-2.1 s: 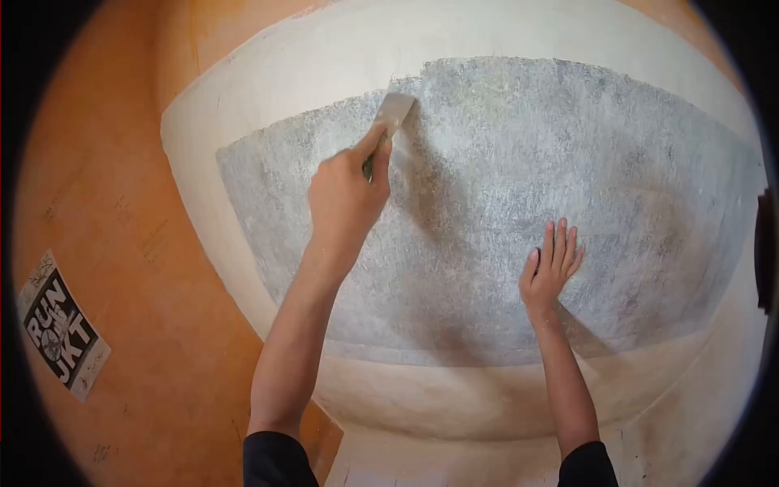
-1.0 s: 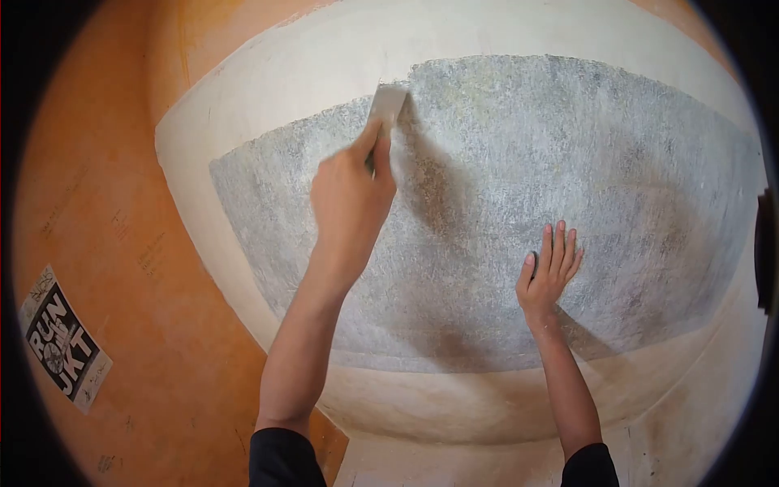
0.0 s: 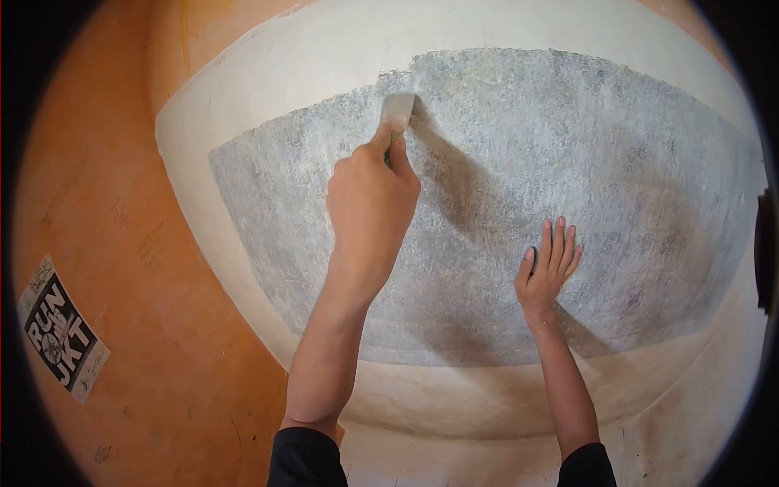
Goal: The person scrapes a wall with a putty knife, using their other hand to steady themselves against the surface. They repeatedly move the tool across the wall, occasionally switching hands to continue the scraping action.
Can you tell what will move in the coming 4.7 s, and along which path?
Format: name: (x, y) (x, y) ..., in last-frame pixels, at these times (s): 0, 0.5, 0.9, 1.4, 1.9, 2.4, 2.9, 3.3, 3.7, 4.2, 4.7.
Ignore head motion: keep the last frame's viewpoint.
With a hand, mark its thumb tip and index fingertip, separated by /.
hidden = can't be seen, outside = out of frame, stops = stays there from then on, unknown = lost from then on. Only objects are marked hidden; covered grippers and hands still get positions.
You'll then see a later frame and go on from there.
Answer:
putty knife with green handle: (394, 125) (396, 74) (414, 100) (425, 88) (421, 109) (418, 111) (408, 96) (394, 101) (376, 110) (383, 101) (380, 99)
left hand: (404, 136)/(395, 130) (405, 82)/(393, 79) (426, 117)/(414, 111) (438, 100)/(422, 95) (431, 116)/(413, 113) (427, 118)/(408, 113) (418, 108)/(403, 104) (402, 112)/(391, 107) (382, 122)/(374, 116) (388, 120)/(379, 112) (387, 118)/(378, 112)

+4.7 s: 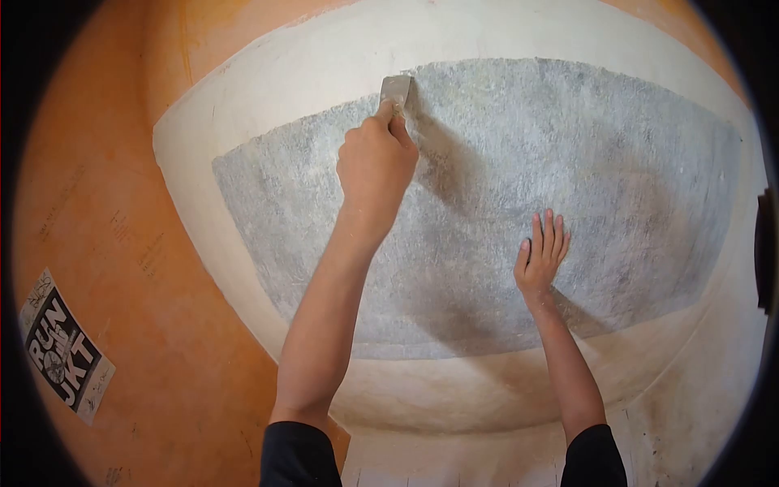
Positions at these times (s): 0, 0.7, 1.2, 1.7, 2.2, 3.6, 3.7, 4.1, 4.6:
putty knife with green handle: (392, 106) (407, 110) (410, 110) (420, 104) (424, 103) (461, 156) (445, 129) (407, 97) (396, 98)
left hand: (400, 123)/(389, 117) (418, 124)/(407, 119) (418, 116)/(406, 112) (428, 113)/(413, 108) (434, 110)/(424, 112) (328, 319)/(312, 304) (332, 316)/(311, 302) stops

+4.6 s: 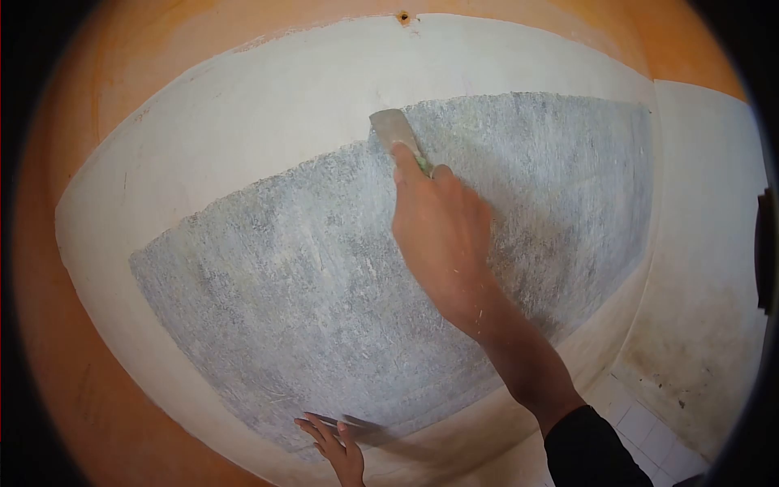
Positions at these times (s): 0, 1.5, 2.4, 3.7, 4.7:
putty knife with green handle: (404, 144) (434, 158) (402, 178) (401, 182) (391, 158)
left hand: (340, 423)/(305, 414) (343, 434)/(306, 418) (343, 435)/(303, 418) (348, 438)/(308, 420) (348, 441)/(309, 423)
right hand: (406, 181)/(406, 156) (439, 189)/(437, 174) (407, 208)/(401, 183) (403, 206)/(399, 184) (395, 186)/(399, 170)

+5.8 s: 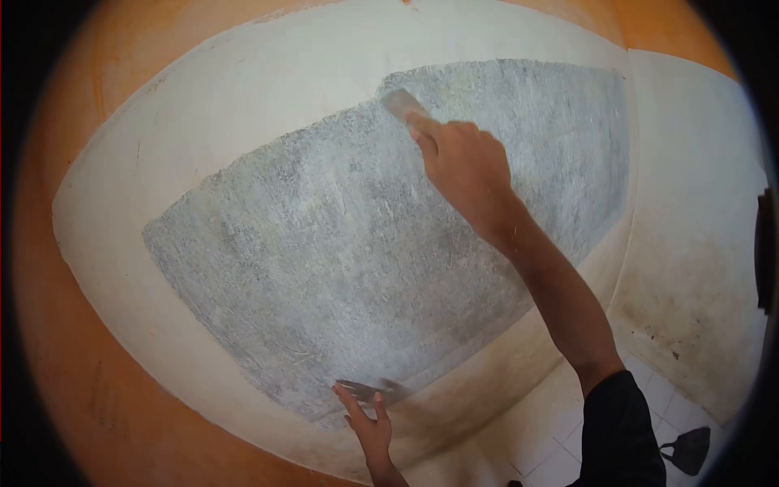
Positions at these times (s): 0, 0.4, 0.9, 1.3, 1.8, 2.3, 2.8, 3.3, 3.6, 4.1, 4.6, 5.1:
putty knife with green handle: (415, 116) (412, 103) (402, 99) (404, 117) (421, 124) (412, 113) (403, 109) (404, 121) (411, 111) (405, 99) (419, 101) (415, 102)
right hand: (421, 140)/(418, 125) (414, 125)/(413, 109) (404, 119)/(395, 102) (404, 139)/(406, 120) (430, 143)/(429, 114) (419, 141)/(417, 121) (405, 136)/(407, 119) (411, 139)/(406, 120) (424, 128)/(415, 108) (423, 116)/(412, 109) (436, 118)/(422, 104) (434, 119)/(419, 110)

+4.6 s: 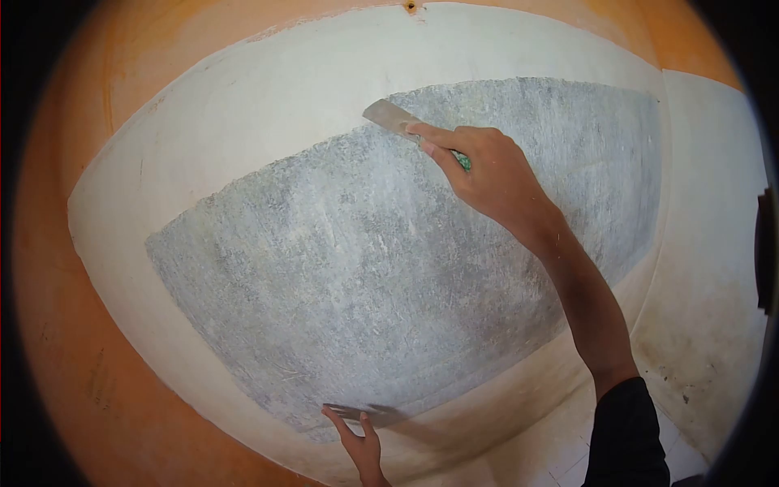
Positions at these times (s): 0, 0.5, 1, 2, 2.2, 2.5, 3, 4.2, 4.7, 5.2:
putty knife with green handle: (414, 129) (409, 130) (407, 134) (388, 136) (391, 139) (401, 146) (418, 133) (411, 139) (405, 125) (397, 166)
left hand: (362, 417)/(323, 408) (365, 416)/(325, 405) (366, 417)/(327, 405) (362, 432)/(326, 411) (361, 433)/(327, 411) (357, 435)/(325, 412) (367, 430)/(333, 410) (375, 425)/(340, 407) (378, 422)/(337, 407) (372, 415)/(331, 406)
right hand: (432, 150)/(419, 132) (428, 151)/(415, 139) (416, 156)/(409, 135) (381, 158)/(392, 144) (383, 164)/(393, 148) (403, 173)/(404, 148) (424, 156)/(426, 136) (428, 157)/(412, 140) (423, 141)/(403, 123) (408, 195)/(397, 171)

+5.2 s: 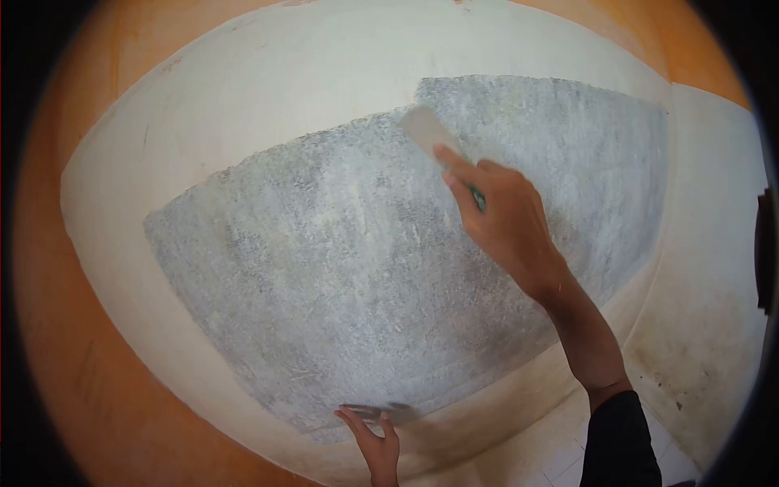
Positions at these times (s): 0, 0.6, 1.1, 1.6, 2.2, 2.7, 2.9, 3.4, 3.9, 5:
putty knife with green handle: (446, 151) (448, 145) (406, 202) (435, 206) (426, 145) (411, 151) (408, 150) (406, 162) (397, 149) (411, 132)
left hand: (385, 417)/(341, 407) (389, 399)/(344, 379) (379, 324)/(363, 291) (437, 235)/(411, 204) (432, 161)/(415, 144) (417, 168)/(400, 152) (418, 165)/(399, 151) (411, 178)/(395, 165) (403, 157)/(382, 148) (421, 144)/(399, 134)
right hand: (456, 182)/(443, 156) (454, 173)/(442, 155) (391, 230)/(400, 188) (503, 263)/(500, 216) (488, 356)/(527, 315) unknown

